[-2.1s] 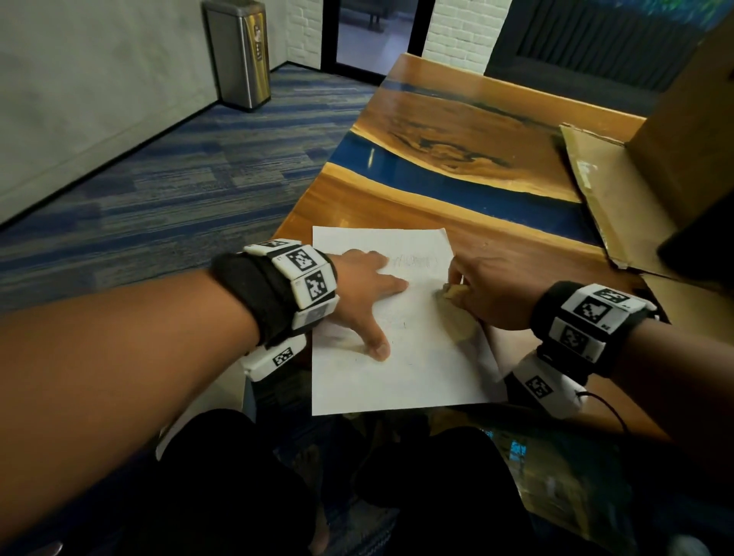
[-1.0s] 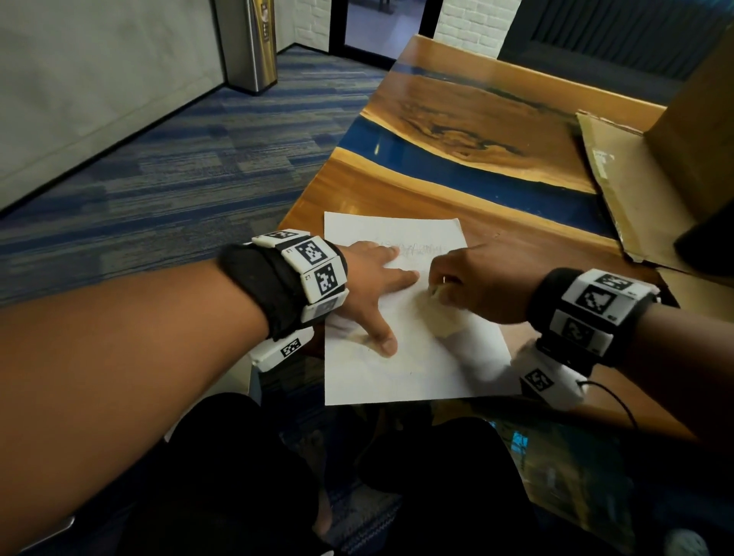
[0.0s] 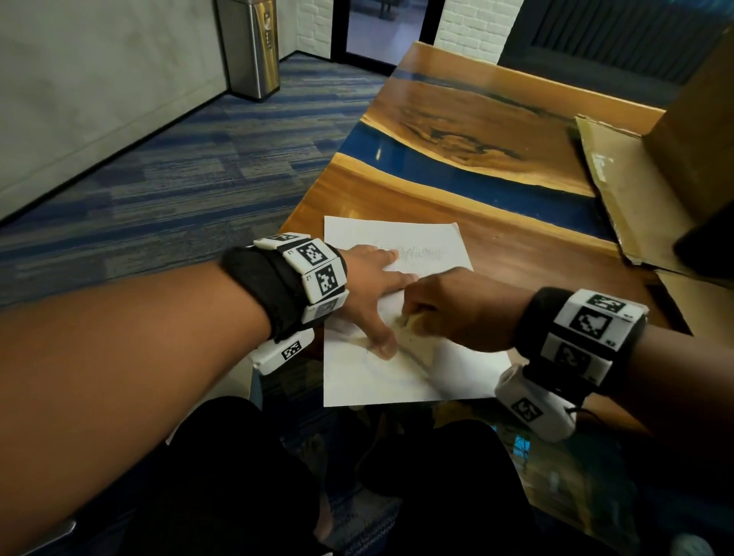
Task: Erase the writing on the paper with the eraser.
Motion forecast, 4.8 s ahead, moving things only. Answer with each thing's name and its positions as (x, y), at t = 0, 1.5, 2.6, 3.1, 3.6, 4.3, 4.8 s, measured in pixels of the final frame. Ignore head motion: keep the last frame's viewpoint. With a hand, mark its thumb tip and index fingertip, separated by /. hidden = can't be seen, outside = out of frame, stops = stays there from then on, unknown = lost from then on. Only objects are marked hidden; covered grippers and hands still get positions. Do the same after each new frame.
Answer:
small white eraser: (409, 322) (411, 321) (402, 315) (406, 296) (405, 295) (433, 297) (400, 320)
white paper sheet with pencil writing: (408, 311) (408, 310) (408, 310) (408, 309) (409, 310) (412, 310) (432, 305)
left hand: (390, 352)/(414, 271) (398, 353)/(408, 268) (398, 354)/(409, 271) (398, 353)/(405, 269) (399, 355)/(405, 269) (399, 350)/(403, 269) (393, 347)/(388, 269)
right hand: (415, 320)/(413, 319) (417, 312)/(413, 310) (410, 311)/(399, 307) (406, 298)/(398, 294) (408, 296)/(398, 290) (436, 293)/(426, 291) (399, 323)/(393, 308)

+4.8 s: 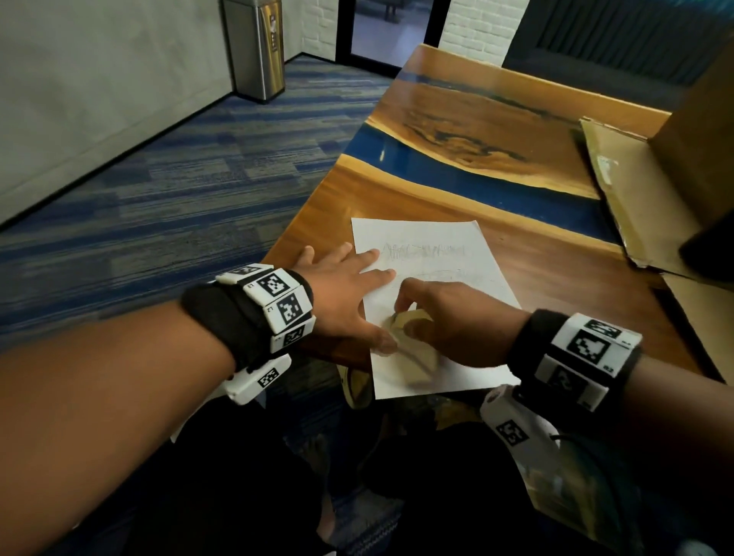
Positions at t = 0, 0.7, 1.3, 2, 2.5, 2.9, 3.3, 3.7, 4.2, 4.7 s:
small white eraser: (405, 320) (422, 296) (417, 302) (430, 289) (403, 327) (426, 296) (418, 309) (425, 318) (409, 311) (400, 293)
left hand: (398, 347)/(393, 270) (392, 350)/(407, 278) (390, 351)/(408, 279) (403, 348)/(408, 278) (406, 350)/(408, 278) (403, 350)/(411, 275) (403, 351)/(411, 275) (403, 350)/(411, 274) (402, 351)/(410, 279) (398, 351)/(393, 263)
right hand: (404, 324)/(398, 308) (423, 300)/(411, 288) (419, 306)/(407, 295) (438, 282)/(431, 280) (412, 322)/(410, 321) (427, 296)/(426, 293) (419, 308)/(420, 305) (429, 315)/(427, 313) (414, 307)/(415, 302) (399, 302)/(398, 313)

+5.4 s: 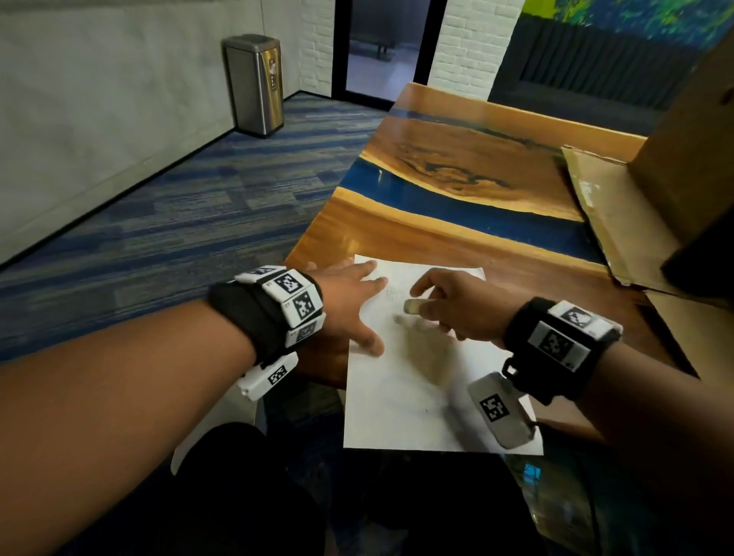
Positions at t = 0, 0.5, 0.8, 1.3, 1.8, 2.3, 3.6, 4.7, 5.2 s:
small white eraser: (414, 306) (404, 308) (400, 308) (387, 341) (395, 310) (403, 322) (424, 309) (398, 347) (419, 312)
left hand: (386, 348)/(384, 276) (384, 359)/(383, 287) (383, 359)/(385, 287) (384, 364)/(392, 291) (385, 365)/(388, 300) (383, 365)/(394, 295) (386, 365)/(402, 292) stops
right hand: (413, 304)/(414, 302) (404, 306)/(404, 303) (404, 307)/(401, 304) (389, 342)/(384, 336) (399, 313)/(394, 304) (405, 323)/(397, 317) (428, 308)/(415, 302) (400, 350)/(389, 341) (421, 317)/(409, 307)

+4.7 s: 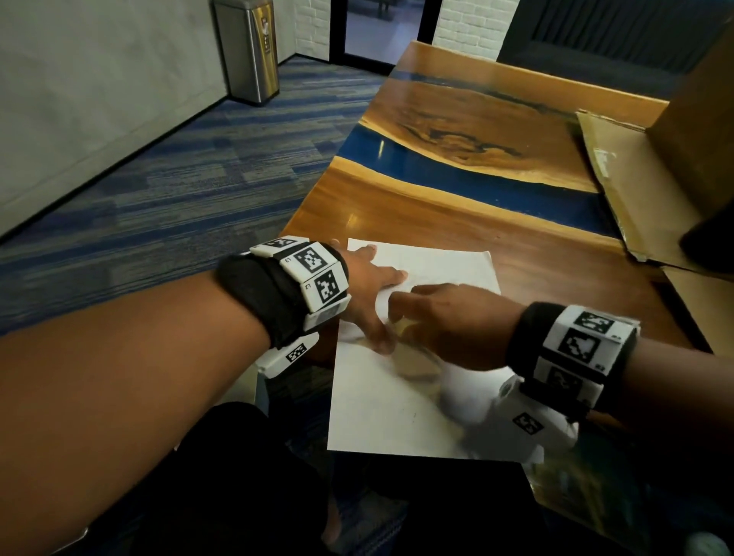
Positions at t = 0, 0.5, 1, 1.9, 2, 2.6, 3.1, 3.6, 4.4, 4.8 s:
small white eraser: (400, 329) (422, 292) (412, 323) (421, 297) (405, 319) (409, 307) (427, 291) (419, 324) (448, 288) (429, 310)
white paper sheet with pencil writing: (427, 343) (426, 340) (425, 341) (420, 340) (419, 339) (420, 339) (419, 339) (419, 340) (414, 341) (411, 344)
left hand: (391, 352)/(402, 269) (388, 348)/(403, 268) (389, 348)/(406, 266) (406, 345)/(410, 265) (406, 347)/(412, 267) (402, 347)/(401, 276) (402, 346)/(411, 267) (404, 345)/(422, 266) (397, 345)/(418, 267) (407, 352)/(410, 282)
right hand: (402, 332)/(391, 323) (424, 297)/(412, 286) (415, 328)/(401, 319) (428, 297)/(422, 292) (409, 322)/(401, 313) (414, 308)/(403, 296) (427, 296)/(423, 284) (424, 328)/(414, 318) (449, 291)/(443, 283) (430, 314)/(418, 301)

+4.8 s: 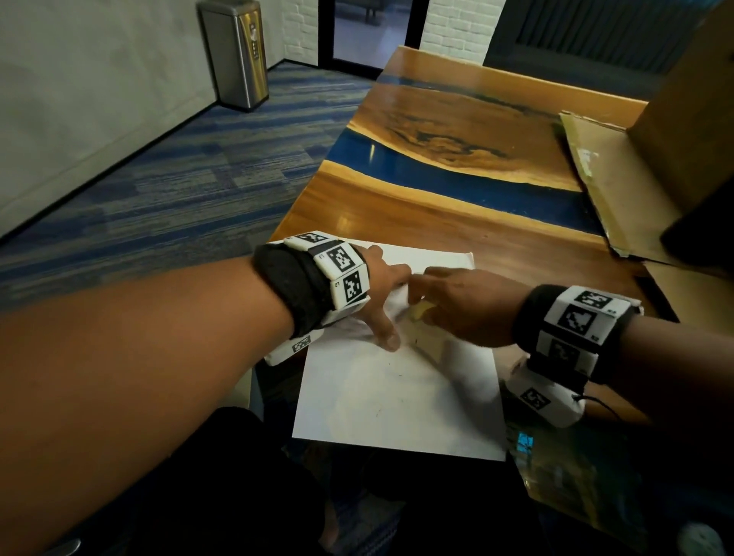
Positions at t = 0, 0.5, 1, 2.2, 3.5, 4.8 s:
small white eraser: (419, 310) (425, 300) (424, 301) (429, 292) (420, 296) (436, 297)
white paper sheet with pencil writing: (401, 343) (400, 343) (400, 343) (392, 339) (385, 344) (386, 345)
left hand: (398, 351)/(399, 283) (400, 349)/(415, 272) (400, 348)/(415, 274) (412, 343)/(398, 268) (410, 348)/(412, 273) (411, 350)/(427, 279)
right hand: (420, 313)/(407, 301) (427, 303)/(419, 292) (426, 306)/(415, 292) (437, 272)/(427, 286) (424, 292)/(415, 289) (440, 293)/(429, 289)

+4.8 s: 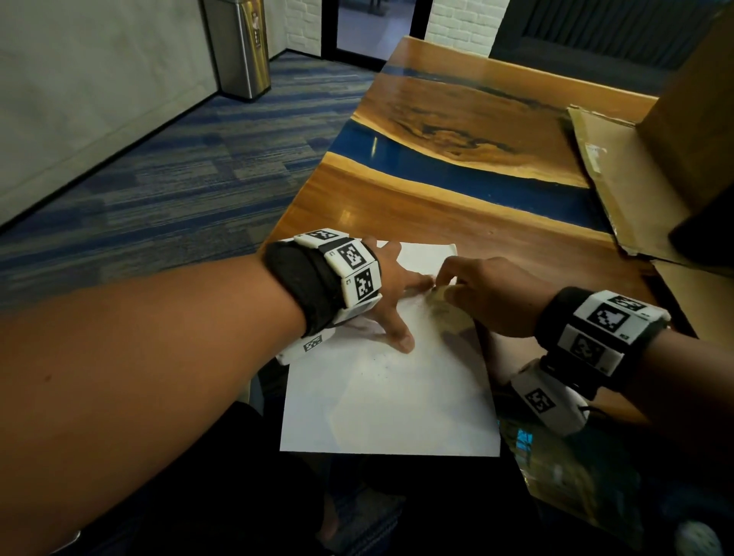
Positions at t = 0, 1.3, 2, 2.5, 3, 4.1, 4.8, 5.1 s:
small white eraser: (440, 293) (431, 318) (448, 314) (459, 283) (392, 315) (433, 239) (376, 280) (375, 278)
white paper sheet with pencil writing: (389, 342) (388, 341) (386, 341) (386, 340) (382, 337) (402, 364) (416, 363) (418, 363)
left hand: (415, 347)/(431, 275) (415, 348)/(430, 280) (416, 348)/(436, 271) (422, 352)/(434, 271) (316, 284)/(333, 257) (350, 305)/(352, 259) (363, 343)/(350, 272) (362, 341)/(357, 271)
right hand: (445, 290)/(434, 285) (438, 311)/(424, 310) (454, 308)/(439, 309) (463, 276)/(458, 273) (384, 313)/(378, 317) (430, 248)/(418, 239) (378, 276)/(378, 271) (377, 277)/(375, 272)

